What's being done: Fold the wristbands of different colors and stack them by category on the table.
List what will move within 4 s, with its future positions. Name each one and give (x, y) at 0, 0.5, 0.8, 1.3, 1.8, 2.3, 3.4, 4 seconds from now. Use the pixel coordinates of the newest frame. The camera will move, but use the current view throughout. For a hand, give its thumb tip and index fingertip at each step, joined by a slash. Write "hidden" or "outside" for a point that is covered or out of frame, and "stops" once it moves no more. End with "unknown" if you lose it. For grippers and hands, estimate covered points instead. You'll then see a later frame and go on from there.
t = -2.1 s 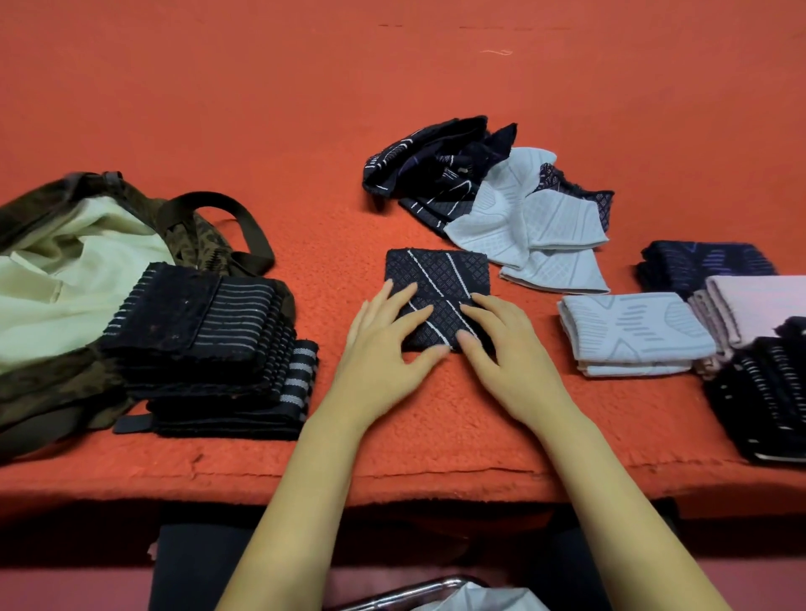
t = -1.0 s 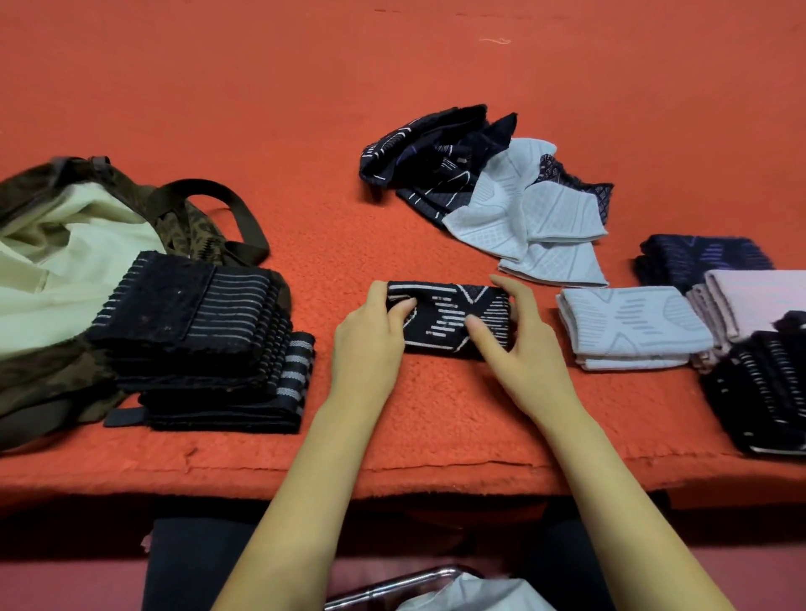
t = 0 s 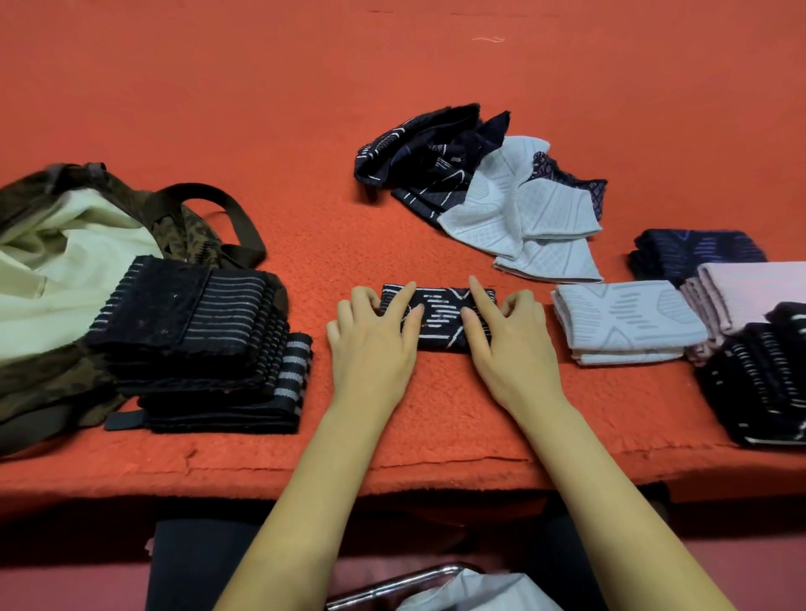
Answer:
black wristband with white pattern: (438, 317) (442, 312) (458, 302) outside outside outside outside outside
black wristband with white pattern: (399, 137) (399, 137) (399, 137) (399, 137) (399, 137) (399, 137) (436, 136) (392, 159)
left hand: (416, 306)/(408, 282) (417, 310)/(415, 264) (437, 301)/(432, 258) (761, 260)/(773, 209) outside outside/(803, 297) (425, 143)/(409, 139) (381, 140)/(381, 137)
right hand: (464, 311)/(475, 273) (474, 314)/(471, 278) (496, 294)/(484, 266) outside outside outside (491, 150)/(488, 131) (412, 131)/(409, 158)

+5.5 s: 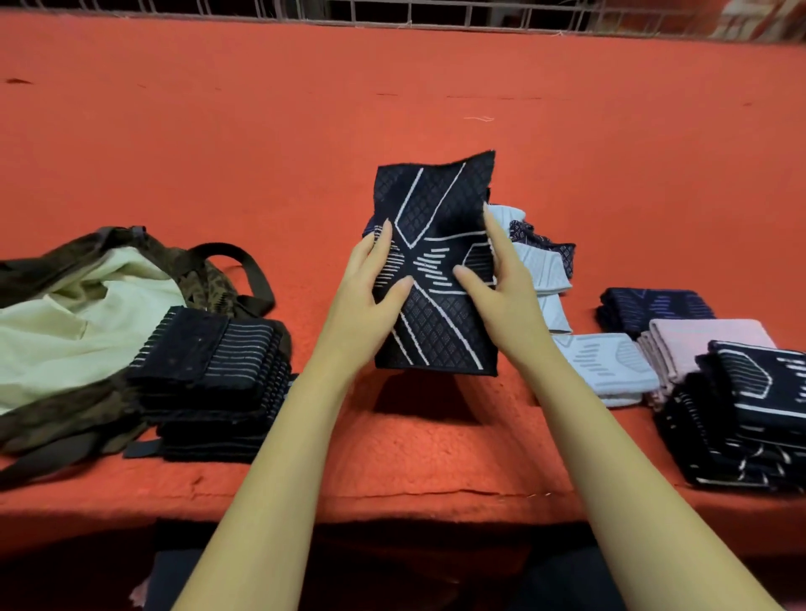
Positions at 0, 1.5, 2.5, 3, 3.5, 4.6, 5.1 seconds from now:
black wristband with white pattern: (432, 262) (405, 320) (408, 330) (410, 331) (411, 332) (415, 358) (407, 352)
left hand: (407, 277)/(387, 222) (417, 365)/(406, 364) (398, 352)/(392, 336) (408, 356)/(396, 332) (392, 351)/(392, 334) (385, 334)/(380, 331) (393, 362)/(387, 324)
right hand: (456, 270)/(477, 205) (445, 369)/(432, 361) (434, 355)/(436, 330) (426, 352)/(433, 325) (438, 354)/(441, 340) (440, 347)/(447, 332) (433, 350)/(434, 322)

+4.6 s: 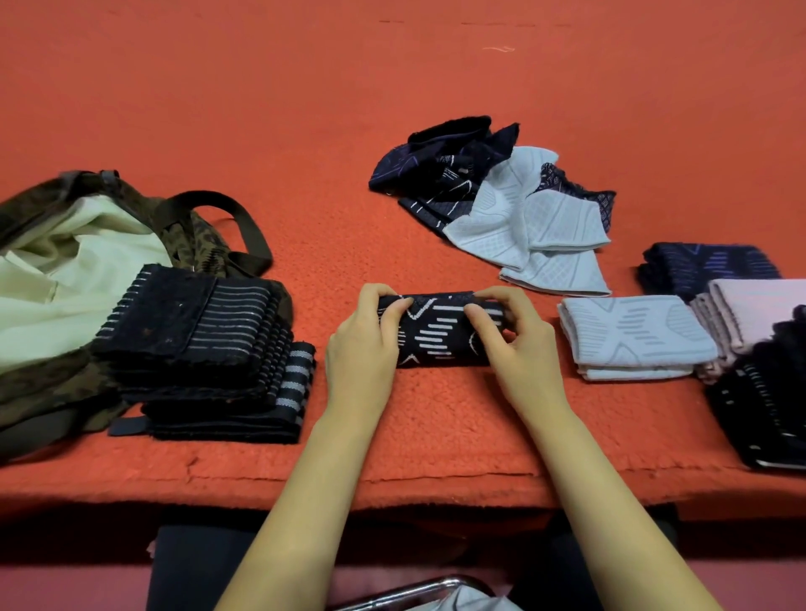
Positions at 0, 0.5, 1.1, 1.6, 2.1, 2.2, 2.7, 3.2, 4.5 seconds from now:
black wristband with white pattern: (441, 329) (428, 321) (423, 318) (432, 319) (459, 293) (525, 266) outside outside hidden
left hand: (401, 297)/(394, 294) (409, 329)/(402, 285) (398, 322)/(388, 299) (408, 318)/(397, 285) (428, 286)/(424, 260) (486, 257)/(484, 227) outside outside (422, 121)/(403, 117)
right hand: (464, 313)/(472, 296) (454, 316)/(455, 283) (453, 313)/(456, 285) (475, 312)/(464, 284) (506, 278)/(495, 256) (584, 253)/(569, 228) outside outside (488, 107)/(488, 101)

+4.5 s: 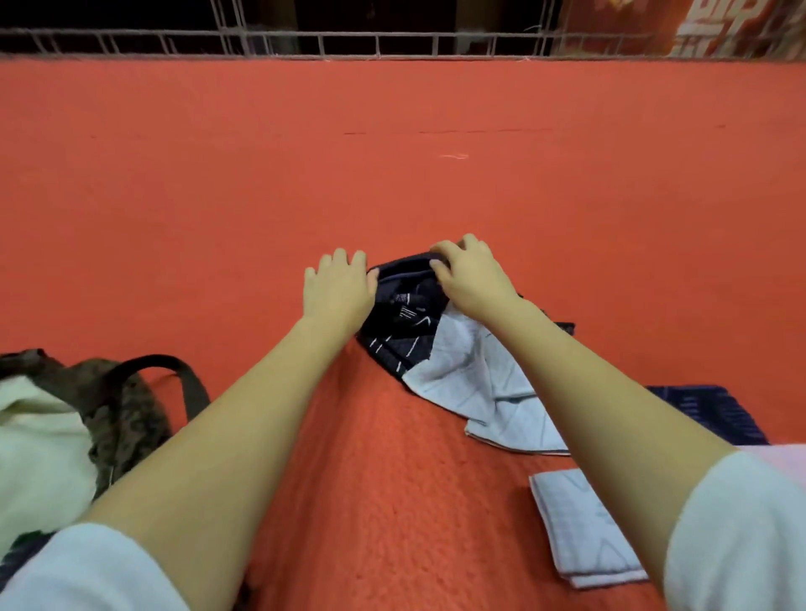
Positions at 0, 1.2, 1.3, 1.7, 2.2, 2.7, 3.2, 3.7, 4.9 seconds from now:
navy wristband with purple pattern: (405, 268) (404, 373) (400, 414) (403, 456) (397, 465) (395, 473) (401, 481) (410, 488) (409, 470)
left hand: (372, 269)/(354, 263) (354, 388)/(364, 368) (356, 460)/(361, 436) (353, 456)/(335, 435) (351, 474)/(363, 446) (427, 587)/(411, 561) (395, 563)/(394, 549) (384, 534)/(369, 500) (377, 526)/(379, 492)
right hand: (435, 256)/(436, 245) (429, 396)/(423, 350) (438, 458)/(428, 410) (426, 474)/(429, 440) (426, 500)/(418, 468) (434, 551)/(418, 534) (432, 552)/(424, 530) (449, 518)/(462, 487) (451, 521)/(439, 485)

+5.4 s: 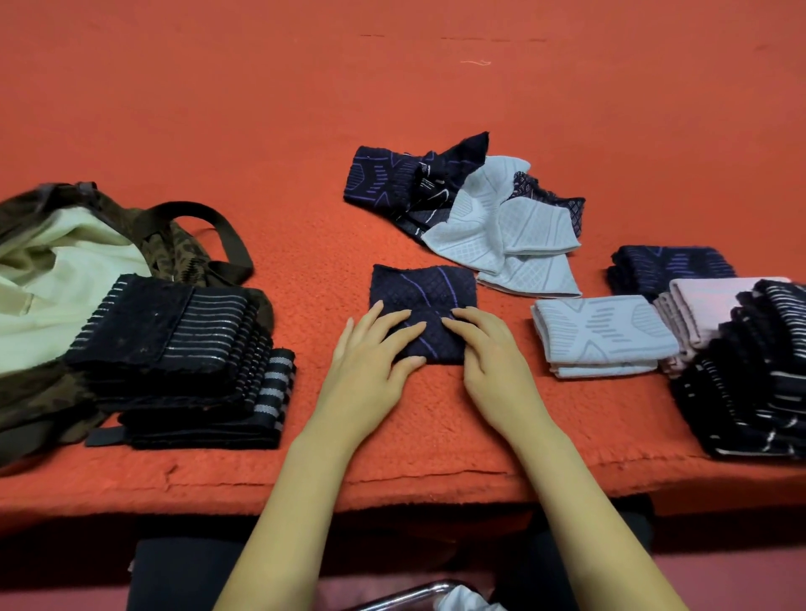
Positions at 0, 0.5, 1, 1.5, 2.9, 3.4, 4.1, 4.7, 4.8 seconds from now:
navy wristband with purple pattern: (424, 314) (430, 328) (430, 321) (424, 315) (687, 197) (698, 255) stops
left hand: (420, 352)/(423, 315) (426, 342)/(416, 322) (402, 304)/(378, 285) (416, 320)/(403, 282) (647, 198)/(644, 175) (672, 253)/(664, 231) (629, 214)/(625, 219) (382, 178)/(372, 179) (365, 166)/(349, 166)
right hand: (468, 342)/(446, 321) (457, 332)/(453, 322) (460, 328)/(487, 287) (446, 314)/(452, 284) (738, 201)/(705, 173) (736, 263)/(716, 232) (740, 211)/(719, 201) (433, 148)/(437, 161) (423, 146)/(425, 165)

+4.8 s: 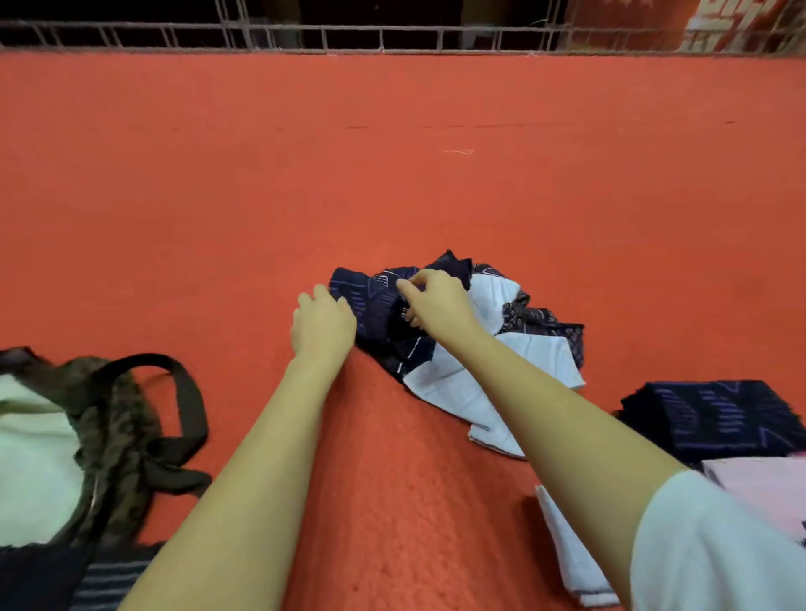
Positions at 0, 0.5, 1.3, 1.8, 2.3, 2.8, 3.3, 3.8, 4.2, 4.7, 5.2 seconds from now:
navy wristband with purple pattern and white tag: (368, 302) (365, 305) (387, 450) (392, 473) (391, 491) (388, 489) (397, 484) (398, 466) stops
left hand: (337, 299)/(322, 295) (333, 297)/(330, 281) (336, 441)/(320, 374) (353, 499)/(359, 464) outside/(398, 573) (387, 606)/(388, 581) (385, 508)/(354, 507) (372, 505)/(373, 471) (383, 506)/(374, 468) (390, 527)/(368, 461) (390, 534)/(393, 475)
right hand: (399, 281)/(402, 297) (381, 300)/(377, 292) (436, 436)/(437, 374) (428, 504)/(420, 476) (438, 567)/(407, 555) (400, 586)/(408, 571) (421, 522)/(434, 520) (419, 473)/(442, 466) (413, 495)/(421, 451) (412, 511)/(417, 455) (412, 516)/(413, 457)

